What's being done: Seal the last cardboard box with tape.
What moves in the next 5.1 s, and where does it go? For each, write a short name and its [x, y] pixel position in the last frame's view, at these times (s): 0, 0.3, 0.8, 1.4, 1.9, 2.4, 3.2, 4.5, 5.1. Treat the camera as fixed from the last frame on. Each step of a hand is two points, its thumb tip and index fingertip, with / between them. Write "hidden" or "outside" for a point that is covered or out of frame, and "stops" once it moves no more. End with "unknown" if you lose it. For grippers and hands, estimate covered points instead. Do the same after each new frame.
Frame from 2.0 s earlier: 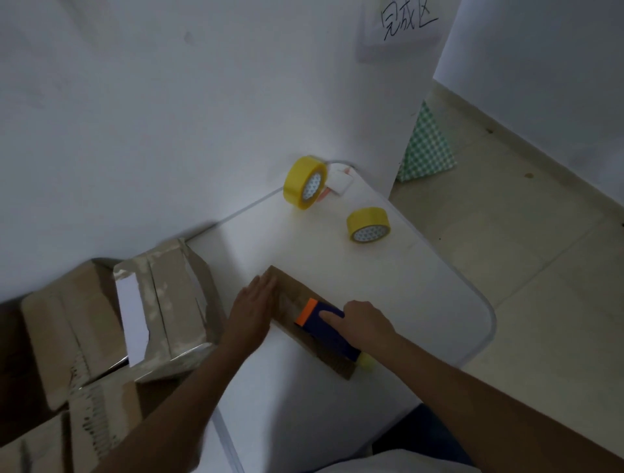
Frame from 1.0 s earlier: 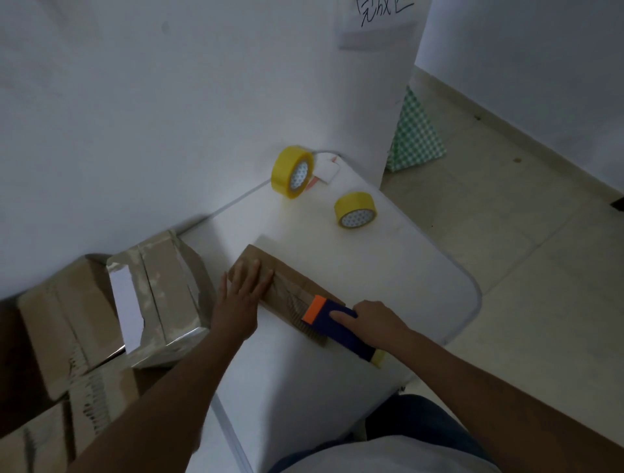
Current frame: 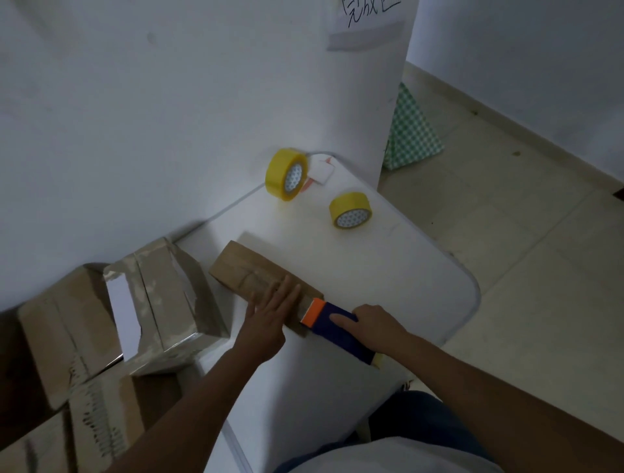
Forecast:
long narrow cardboard box: [266, 286] [261, 284] [261, 283] [260, 281] [260, 281] [260, 282] [274, 275] [276, 268] [275, 270]
orange and blue tape dispenser: [339, 332] [334, 328] [354, 341] [355, 340] [358, 339] [378, 297] [361, 291] [351, 296] [345, 321]
left hand: [270, 324]/[294, 282] [268, 331]/[288, 283] [297, 333]/[289, 282] [309, 311]/[290, 278] [309, 309]/[291, 277] [308, 313]/[292, 279] [292, 348]/[293, 295] [291, 311]/[281, 276] [294, 310]/[301, 312]
right hand: [331, 317]/[359, 333] [327, 315]/[354, 331] [347, 326]/[369, 332] [347, 325]/[362, 329] [350, 323]/[363, 327] [375, 278]/[387, 279] [311, 332]/[297, 328] [372, 292]/[369, 303] [347, 299]/[368, 318]

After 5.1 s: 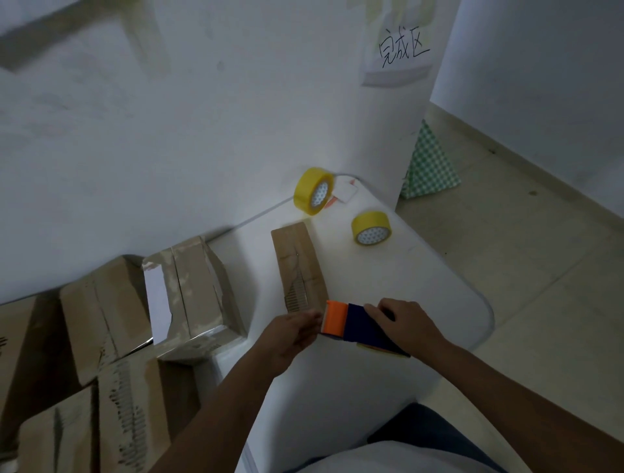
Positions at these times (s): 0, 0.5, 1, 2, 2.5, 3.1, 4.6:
orange and blue tape dispenser: [363, 327] [364, 329] [357, 326] [363, 309] [365, 304] [350, 316] [365, 321]
left hand: [315, 312]/[321, 315] [323, 314]/[328, 319] [315, 308]/[322, 313] [273, 317]/[274, 318] [280, 320]/[282, 321] [282, 317]/[276, 322] [314, 311]/[310, 284]
right hand: [366, 306]/[385, 326] [369, 308]/[386, 328] [359, 305]/[379, 323] [353, 298]/[381, 298] [352, 295]/[382, 293] [338, 305]/[368, 308] [357, 310]/[385, 312]

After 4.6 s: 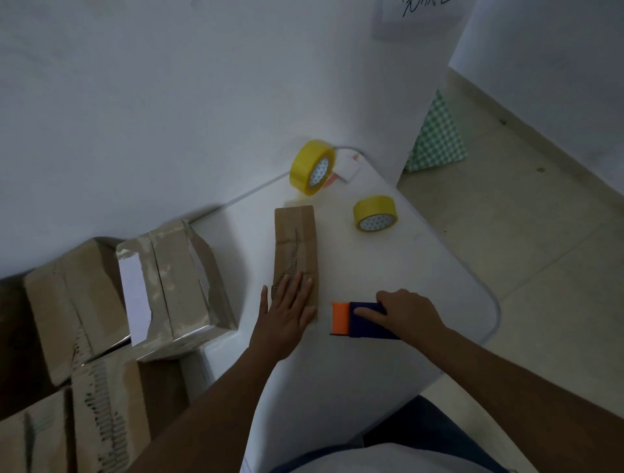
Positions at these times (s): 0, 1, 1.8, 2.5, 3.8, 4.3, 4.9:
orange and blue tape dispenser: [366, 320] [359, 310] [375, 292] stops
left hand: [310, 307]/[307, 277] [315, 309]/[299, 277] [288, 298]/[293, 274] [300, 318]/[302, 293] [306, 327]/[301, 289] stops
right hand: [358, 309]/[388, 311] [344, 298]/[371, 297] [335, 311]/[328, 303] [330, 302]/[324, 306] [327, 308]/[326, 310] [323, 308]/[321, 308] [327, 332]/[323, 312]

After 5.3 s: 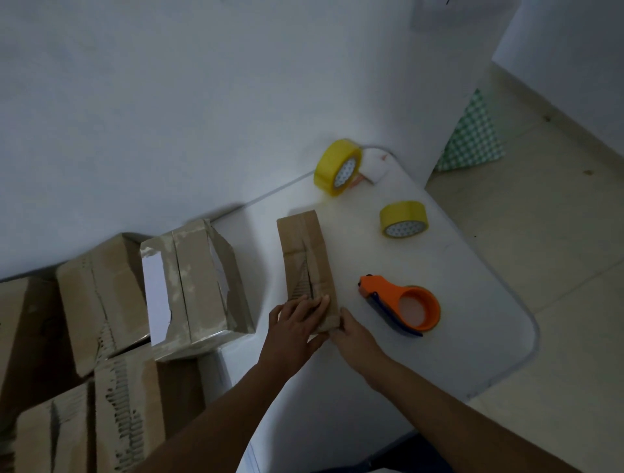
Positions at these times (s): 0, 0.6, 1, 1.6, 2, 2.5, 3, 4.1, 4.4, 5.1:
long narrow cardboard box: [308, 271] [311, 282] [321, 292] [321, 292] [322, 291] [322, 290] [323, 290] [313, 305] [305, 323] [348, 326]
orange and blue tape dispenser: [400, 304] [400, 304] [400, 304] [400, 304] [400, 304] [400, 304] [400, 304] [402, 306] [406, 314] [455, 295]
left hand: [327, 337]/[326, 299] [294, 319]/[300, 303] [281, 346]/[298, 349] [297, 356]/[299, 352] [302, 350]/[305, 347] [301, 342]/[303, 333] [304, 361]/[313, 336] [316, 349]/[306, 290] [300, 368]/[299, 305] [300, 328]/[341, 295]
right hand: [327, 324]/[329, 306] [322, 329]/[316, 297] [331, 349]/[309, 321] [323, 356]/[310, 323] [326, 363]/[311, 324] [335, 371]/[313, 323] [337, 372]/[313, 323] [374, 324]/[378, 301] [367, 325]/[368, 294] [391, 302]/[392, 279]

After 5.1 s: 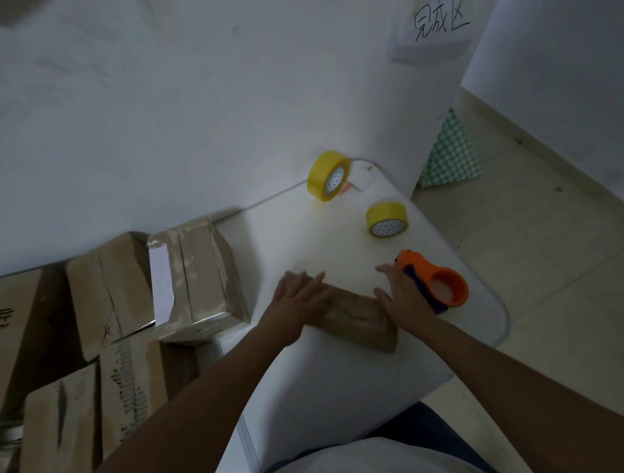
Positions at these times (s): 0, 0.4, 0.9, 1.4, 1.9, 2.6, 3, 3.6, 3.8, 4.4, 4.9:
long narrow cardboard box: [338, 311] [335, 308] [312, 287] [308, 261] [306, 262] [306, 262] [306, 262] [306, 262] [306, 262] [311, 263] [315, 264]
orange and blue tape dispenser: [432, 281] [431, 280] [430, 278] [425, 285] [377, 311] [365, 321] [364, 308] [378, 287] [373, 283] [356, 311] [359, 318]
left hand: [295, 315]/[331, 283] [328, 324]/[302, 289] [326, 340]/[321, 295] [316, 308]/[325, 277] [328, 293]/[335, 299] [320, 302]/[327, 307] [285, 302]/[291, 302] [284, 306]/[284, 305] [283, 310]/[283, 310] [282, 301]/[270, 303] [278, 300]/[274, 303]
right hand: [376, 289]/[377, 269] [364, 304]/[360, 304] [414, 289]/[422, 280] [420, 298]/[425, 302] [384, 293]/[401, 315] [361, 296]/[385, 316] [355, 292]/[388, 299] [361, 274]/[397, 274] [355, 272]/[390, 268] [339, 294]/[375, 299] [347, 302]/[381, 314]

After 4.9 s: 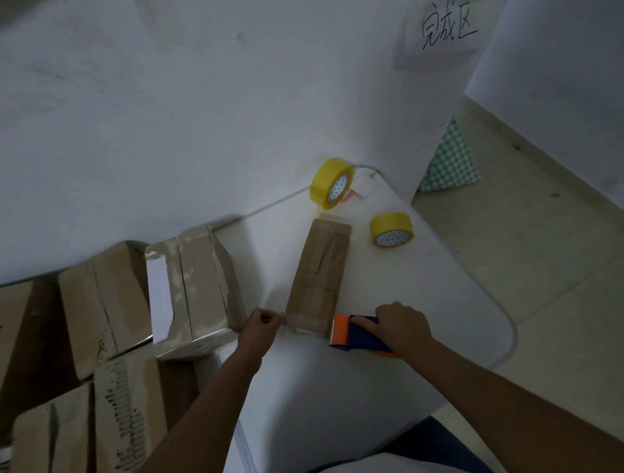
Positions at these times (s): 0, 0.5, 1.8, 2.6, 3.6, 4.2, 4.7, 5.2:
long narrow cardboard box: [319, 276] [319, 276] [314, 276] [307, 279] [308, 280] [308, 281] [308, 279] [304, 278]
orange and blue tape dispenser: [366, 335] [366, 333] [390, 335] [412, 302] [396, 292] stops
left hand: [281, 313]/[277, 316] [264, 314]/[265, 311] [322, 314]/[325, 286] [322, 329]/[334, 305] [325, 332]/[323, 308] [337, 336]/[320, 300] [318, 340]/[321, 307] [322, 337]/[321, 307]
right hand: [352, 316]/[387, 329] [351, 316]/[385, 328] [381, 319]/[411, 327] [411, 289]/[432, 298] [352, 320]/[349, 323] [353, 317]/[351, 314] [349, 314]/[347, 318] [339, 309]/[337, 313]

